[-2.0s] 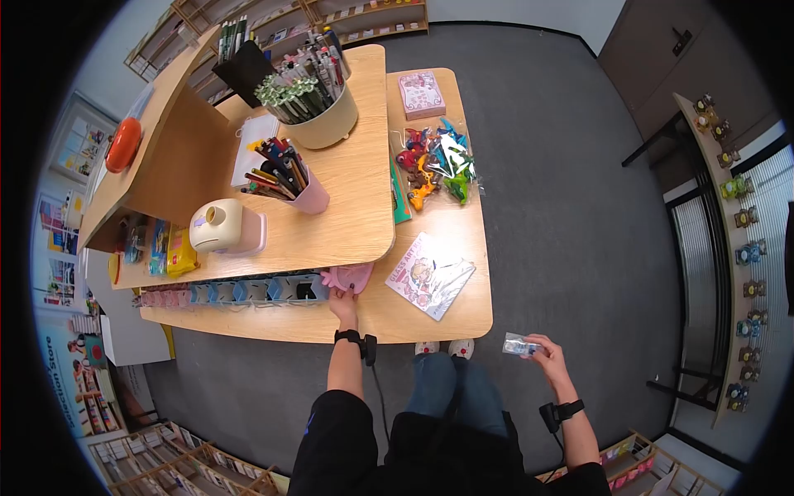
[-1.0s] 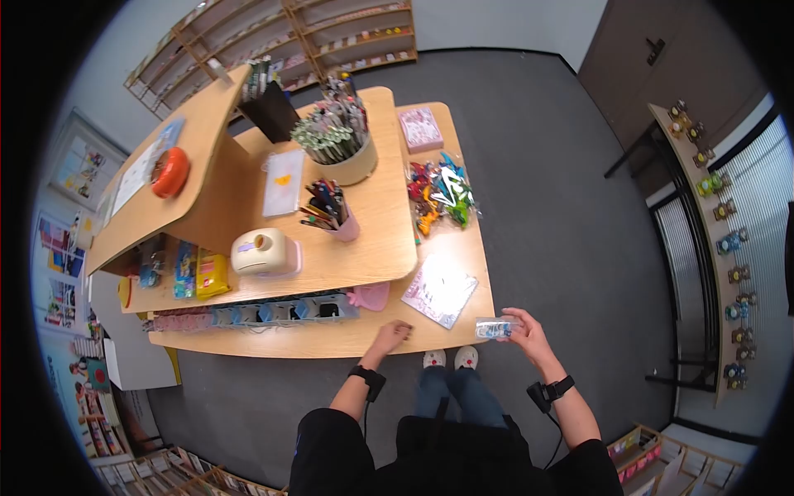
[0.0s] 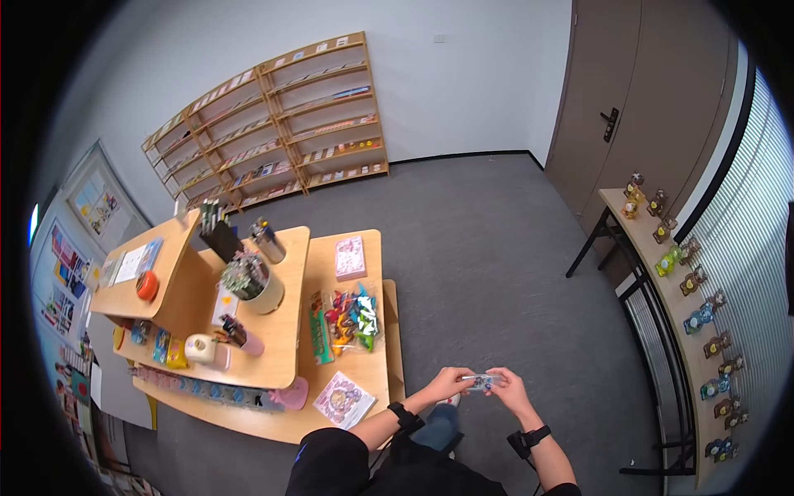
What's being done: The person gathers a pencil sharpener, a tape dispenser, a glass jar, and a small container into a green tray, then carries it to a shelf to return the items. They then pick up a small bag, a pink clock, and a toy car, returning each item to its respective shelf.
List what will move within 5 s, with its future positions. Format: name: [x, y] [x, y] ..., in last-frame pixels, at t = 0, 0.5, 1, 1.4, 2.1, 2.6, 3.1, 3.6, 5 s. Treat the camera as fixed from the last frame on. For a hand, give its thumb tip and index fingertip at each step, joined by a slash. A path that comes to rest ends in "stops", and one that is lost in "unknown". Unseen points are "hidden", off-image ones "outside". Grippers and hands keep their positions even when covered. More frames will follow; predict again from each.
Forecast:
small clear plastic packet: [480, 382] [488, 242] [447, 167] [404, 138] [332, 118] [302, 114] [290, 117] [297, 110] hidden
left hand: [474, 379]/[474, 381] [481, 239]/[484, 242] [444, 167]/[443, 166] [401, 137]/[399, 134] [329, 118]/[328, 116] [300, 116]/[299, 115] [288, 118]/[287, 118] [271, 129]/[272, 128] [258, 140]/[259, 140]
right hand: [489, 385]/[487, 373] [495, 245]/[491, 236] [454, 166]/[449, 162] [408, 139]/[405, 138] [336, 118]/[334, 120] [304, 112]/[301, 112] [291, 116]/[291, 116] [297, 108]/[298, 109] [289, 109]/[290, 107]

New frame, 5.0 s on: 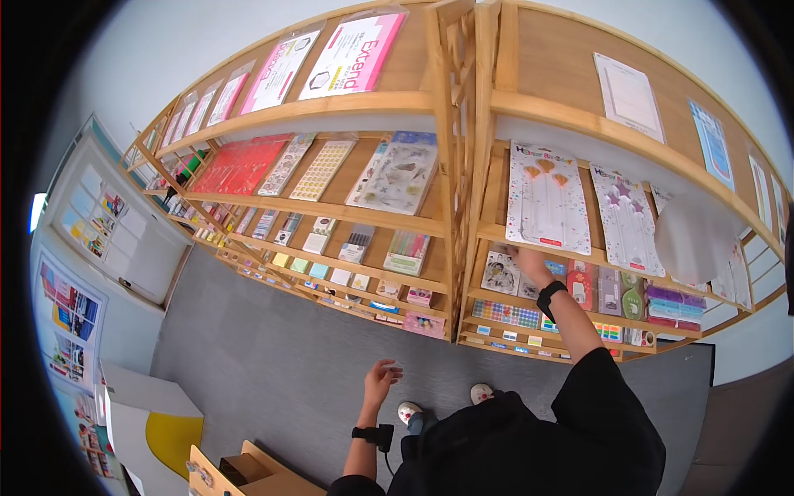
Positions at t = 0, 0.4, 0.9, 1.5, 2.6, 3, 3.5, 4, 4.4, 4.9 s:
left hand: [391, 371]/[394, 362] [400, 371]/[403, 361] [292, 386]/[291, 375] [206, 391]/[204, 386] [133, 414]/[133, 413] [127, 439]/[126, 438] [139, 481]/[138, 481] outside unknown
right hand: [510, 247]/[513, 233] [512, 254]/[508, 241] [476, 293]/[473, 281] [239, 304]/[237, 305] [122, 383]/[122, 384] [113, 416]/[113, 417] [122, 461]/[122, 461] [129, 492]/[129, 492] unknown

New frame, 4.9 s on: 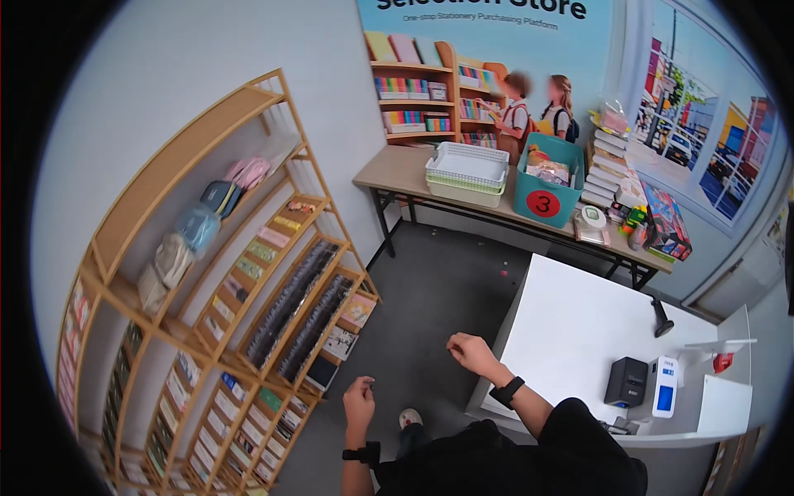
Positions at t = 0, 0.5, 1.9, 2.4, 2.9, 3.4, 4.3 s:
purple cartoon lantern toy with pink handle: hidden hidden [559, 189] [559, 189] [558, 168] [562, 138] [559, 121]
left hand: [367, 391]/[369, 382] [370, 308]/[377, 300] [547, 179]/[558, 172] [550, 180]/[560, 171] [558, 155]/[561, 154] [557, 111]/[559, 109] [553, 102]/[552, 103]
right hand: [452, 351]/[451, 347] [465, 293]/[465, 290] [555, 181]/[556, 178] [562, 179]/[562, 177] [568, 179]/[568, 177] [555, 169]/[566, 163] [562, 147]/[566, 145]

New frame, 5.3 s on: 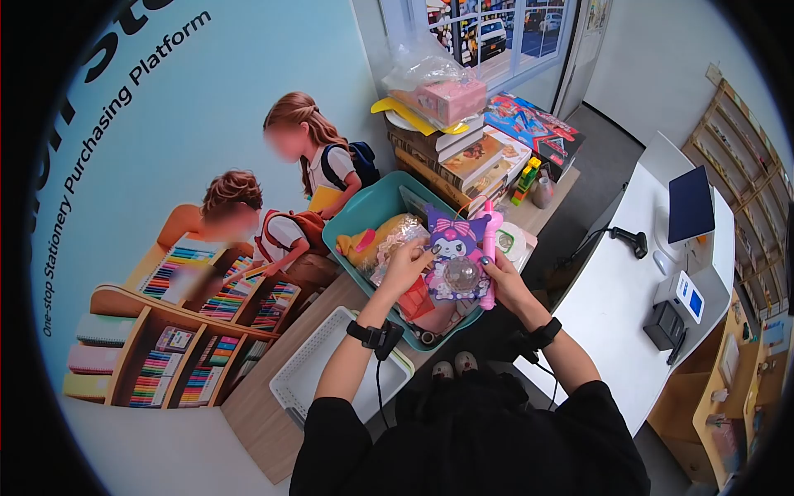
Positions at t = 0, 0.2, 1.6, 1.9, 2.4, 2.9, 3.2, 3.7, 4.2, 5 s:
purple cartoon lantern toy with pink handle: [458, 258] [487, 254] [538, 318] [544, 332] [623, 461] outside outside [685, 471] [710, 434] [720, 416]
small purple toy car: hidden hidden [446, 253] [512, 296] [632, 459] outside outside [703, 469] [731, 412] [731, 379]
left hand: [431, 251]/[432, 247] [429, 242]/[429, 245] [438, 261]/[433, 250] [500, 302]/[505, 288] [623, 464]/[627, 454] outside outside [705, 464]/[705, 462] [733, 408]/[732, 409] [734, 382]/[732, 378]
right hand: [482, 260]/[476, 243] [510, 258]/[505, 242] [559, 334]/[561, 317] [567, 353]/[569, 334] [630, 486]/[637, 473] outside outside unknown

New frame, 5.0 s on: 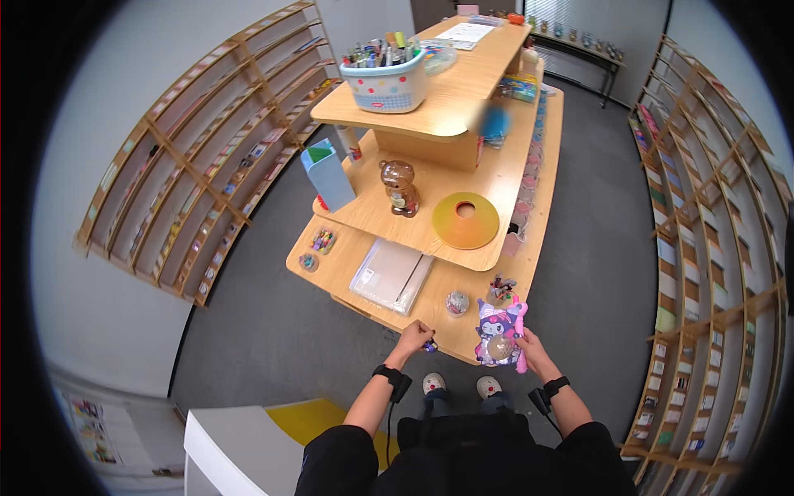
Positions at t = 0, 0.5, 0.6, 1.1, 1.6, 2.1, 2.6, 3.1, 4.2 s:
purple cartoon lantern toy with pink handle: [499, 335] [513, 353] [514, 352] [525, 349] [544, 348] [558, 352] [532, 326] [466, 297] [461, 293]
clear cup of pale pens: [457, 304] [458, 303] [458, 303] [455, 330] [457, 332] [457, 332] [457, 332] [457, 332] [443, 322]
left hand: [435, 334]/[427, 331] [451, 311]/[467, 288] [457, 310]/[467, 290] [456, 331]/[466, 316] [493, 302]/[510, 265] [503, 303]/[513, 287] [488, 304]/[491, 268] [418, 345]/[421, 328] [433, 332]/[434, 328]
right hand: [513, 338]/[511, 326] [523, 364]/[525, 353] [523, 363]/[524, 352] [531, 359]/[531, 350] [550, 360]/[550, 351] [563, 365]/[564, 356] [542, 336]/[539, 324] [479, 293]/[479, 289] [472, 311]/[477, 290]

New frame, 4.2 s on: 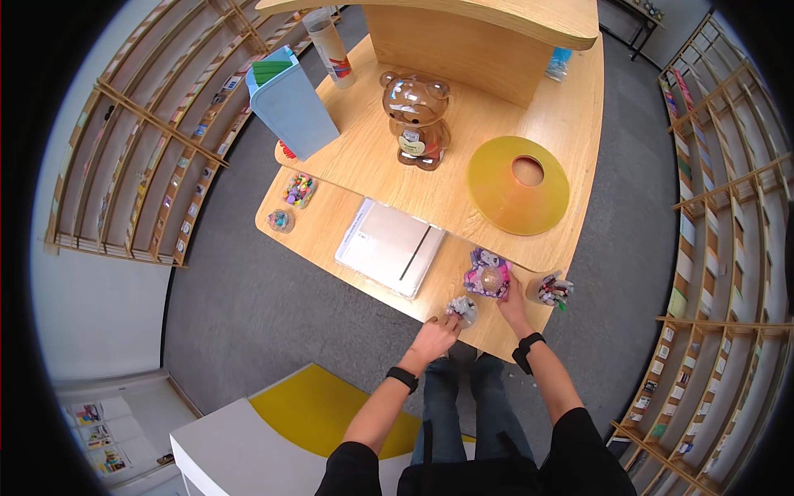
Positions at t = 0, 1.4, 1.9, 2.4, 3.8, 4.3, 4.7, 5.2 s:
small purple toy car: hidden [515, 351] [532, 351] [634, 301] outside outside stops
left hand: [452, 334]/[453, 329] [498, 347]/[507, 329] [524, 371]/[535, 347] [639, 314]/[635, 300] outside outside unknown
right hand: [500, 296]/[509, 270] [521, 371]/[529, 351] [542, 365]/[544, 346] [679, 326]/[680, 312] [662, 164]/[655, 156] [669, 142]/[662, 135] [669, 134]/[661, 127] [657, 146]/[652, 142]

